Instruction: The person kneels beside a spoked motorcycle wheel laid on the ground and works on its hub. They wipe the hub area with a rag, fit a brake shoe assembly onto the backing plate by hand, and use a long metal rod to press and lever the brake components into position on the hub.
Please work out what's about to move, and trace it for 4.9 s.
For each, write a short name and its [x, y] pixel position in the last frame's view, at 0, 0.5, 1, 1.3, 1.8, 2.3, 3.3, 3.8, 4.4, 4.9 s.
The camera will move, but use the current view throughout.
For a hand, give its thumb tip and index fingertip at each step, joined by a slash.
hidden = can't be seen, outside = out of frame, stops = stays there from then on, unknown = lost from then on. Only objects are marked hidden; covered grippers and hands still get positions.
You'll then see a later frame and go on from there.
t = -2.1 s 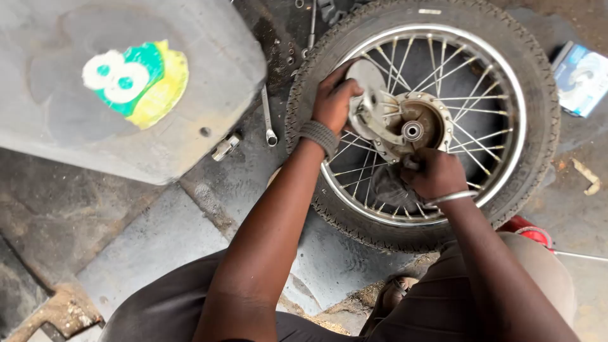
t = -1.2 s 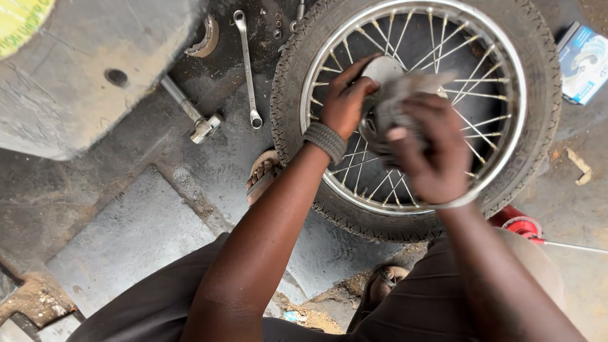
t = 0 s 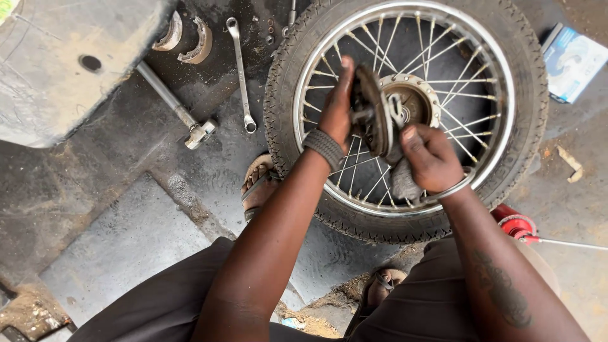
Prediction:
round metal brake backing plate: [372, 111] [371, 124] [374, 119] [377, 123] [369, 129] [380, 122] [359, 110] [403, 104] [418, 122] [431, 110]
dirty grey rag: [405, 176] [394, 182] [379, 183] [377, 192] [366, 195] [377, 188] [403, 200] stops
long steel screwdriver with green handle: hidden hidden hidden hidden hidden hidden [251, 100] [311, 103] [407, 108] [448, 76]
left hand: [342, 70]/[368, 78] [341, 94]/[369, 96] [348, 96]/[375, 99] [353, 92]/[371, 104] [366, 122]/[366, 129] [351, 94]/[371, 106] [315, 91]/[328, 98] [319, 97]/[310, 80] [407, 81]/[420, 65] [459, 86]/[456, 91]
right hand: [406, 131]/[390, 143] [398, 122]/[394, 142] [396, 130]/[394, 149] [396, 129]/[383, 149] [389, 139]/[383, 162] [408, 131]/[398, 160] [372, 181]/[377, 152] [398, 129]/[405, 108] [399, 145]/[426, 114] [412, 139]/[442, 89]

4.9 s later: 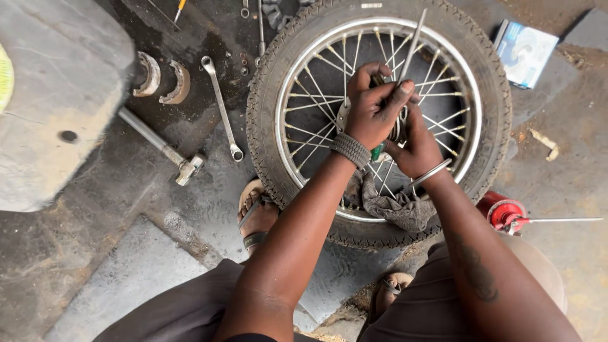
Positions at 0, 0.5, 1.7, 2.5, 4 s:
round metal brake backing plate: [395, 116] [398, 110] [388, 132] [393, 136] [400, 137]
long steel screwdriver with green handle: [399, 85] [413, 80] [449, 188] [425, 187] [418, 184]
left hand: [413, 92]/[414, 96] [422, 87]/[412, 92] [387, 119]/[380, 123] [405, 114]/[393, 127] [409, 117]/[395, 104]
right hand: [385, 145]/[402, 95] [384, 146]/[404, 132] [477, 232]/[479, 209] [432, 219]/[423, 234] [421, 211]/[423, 245]

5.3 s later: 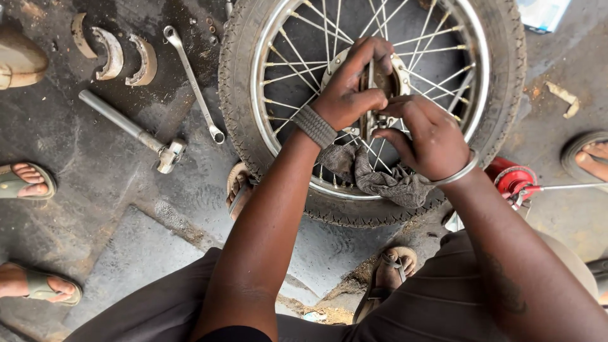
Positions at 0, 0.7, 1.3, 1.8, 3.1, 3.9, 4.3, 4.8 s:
round metal brake backing plate: [374, 100] [372, 104] [372, 110] [374, 94] [359, 107] [363, 102] [367, 108] [360, 107]
left hand: [380, 103]/[386, 68] [386, 98]/[381, 75] [386, 102]/[380, 84] [396, 140]/[394, 50] [363, 77]/[366, 65] [375, 82]/[375, 58] [381, 97]/[383, 59] [366, 83]/[365, 58]
right hand: [374, 137]/[388, 111] [377, 144]/[390, 114] [376, 138]/[385, 120] [391, 111]/[399, 99] [380, 102]/[375, 115] [383, 102]/[385, 97] [393, 96]/[376, 101] [393, 85]/[375, 101]

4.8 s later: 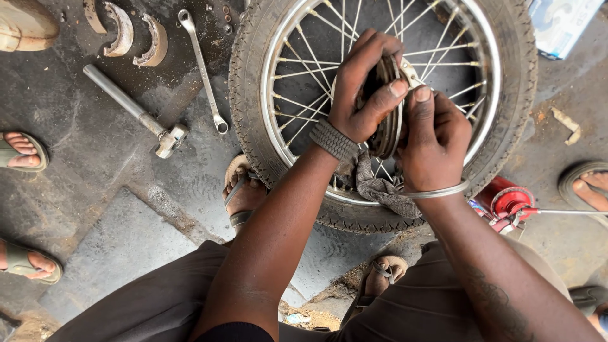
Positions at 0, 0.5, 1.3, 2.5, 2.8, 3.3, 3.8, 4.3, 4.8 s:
left hand: [400, 86]/[397, 60] [395, 95]/[399, 63] [394, 92]/[392, 80] [396, 90]/[397, 56] [401, 95]/[399, 64] [397, 91]/[397, 69] [401, 92]/[403, 68] [386, 93]/[393, 78] [402, 96]/[404, 70]
right hand: [425, 91]/[402, 105] [415, 93]/[397, 108] [366, 151]/[403, 135] [416, 98]/[398, 111] [420, 97]/[395, 99] [414, 95]/[397, 110] [425, 91]/[404, 114] [426, 90]/[390, 99] [420, 90]/[407, 102]

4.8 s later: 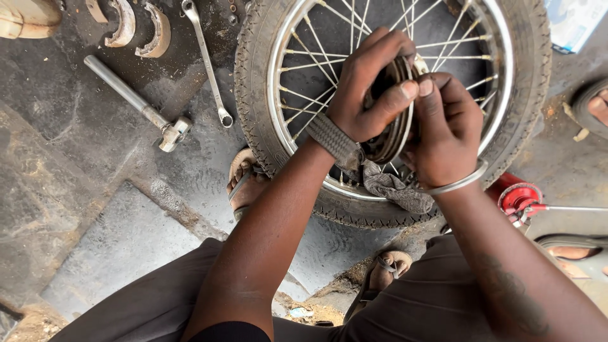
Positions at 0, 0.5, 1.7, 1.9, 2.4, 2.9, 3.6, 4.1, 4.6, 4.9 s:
round metal brake backing plate: [394, 112] [393, 112] [386, 111] [384, 110] [389, 113] [391, 114] [386, 115] [404, 122] [406, 123] [397, 124]
left hand: [408, 92]/[410, 64] [411, 91]/[406, 57] [392, 84]/[388, 67] [390, 74]/[393, 67] [398, 85]/[398, 69] [399, 87]/[399, 72] [396, 72]/[399, 71] [420, 86]/[414, 81] [424, 83]/[421, 65] [408, 81]/[407, 78]
right hand: [426, 85]/[412, 98] [428, 78]/[416, 93] [430, 85]/[403, 135] [434, 84]/[402, 130] [443, 88]/[405, 131] [451, 91]/[408, 135] [436, 84]/[405, 130] [457, 90]/[412, 139] [446, 86]/[418, 139] [441, 90]/[408, 142]

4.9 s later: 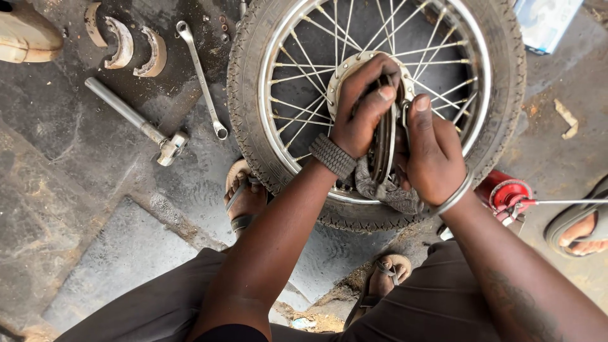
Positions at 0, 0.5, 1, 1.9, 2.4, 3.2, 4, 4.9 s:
round metal brake backing plate: [385, 133] [382, 132] [383, 139] [375, 146] [378, 165] [373, 147] [381, 144] [372, 136]
left hand: [392, 92]/[392, 89] [389, 77]/[395, 90] [388, 84]/[395, 95] [386, 103]/[390, 98] [389, 131]/[399, 112] [378, 91]/[393, 85] [386, 98]/[396, 97] [371, 91]/[380, 82]
right hand: [423, 99]/[397, 149] [427, 92]/[395, 136] [428, 93]/[401, 143] [395, 110]/[371, 132] [404, 134]/[384, 143] [426, 107]/[389, 152] [415, 109]/[392, 141] [409, 143]/[406, 130]

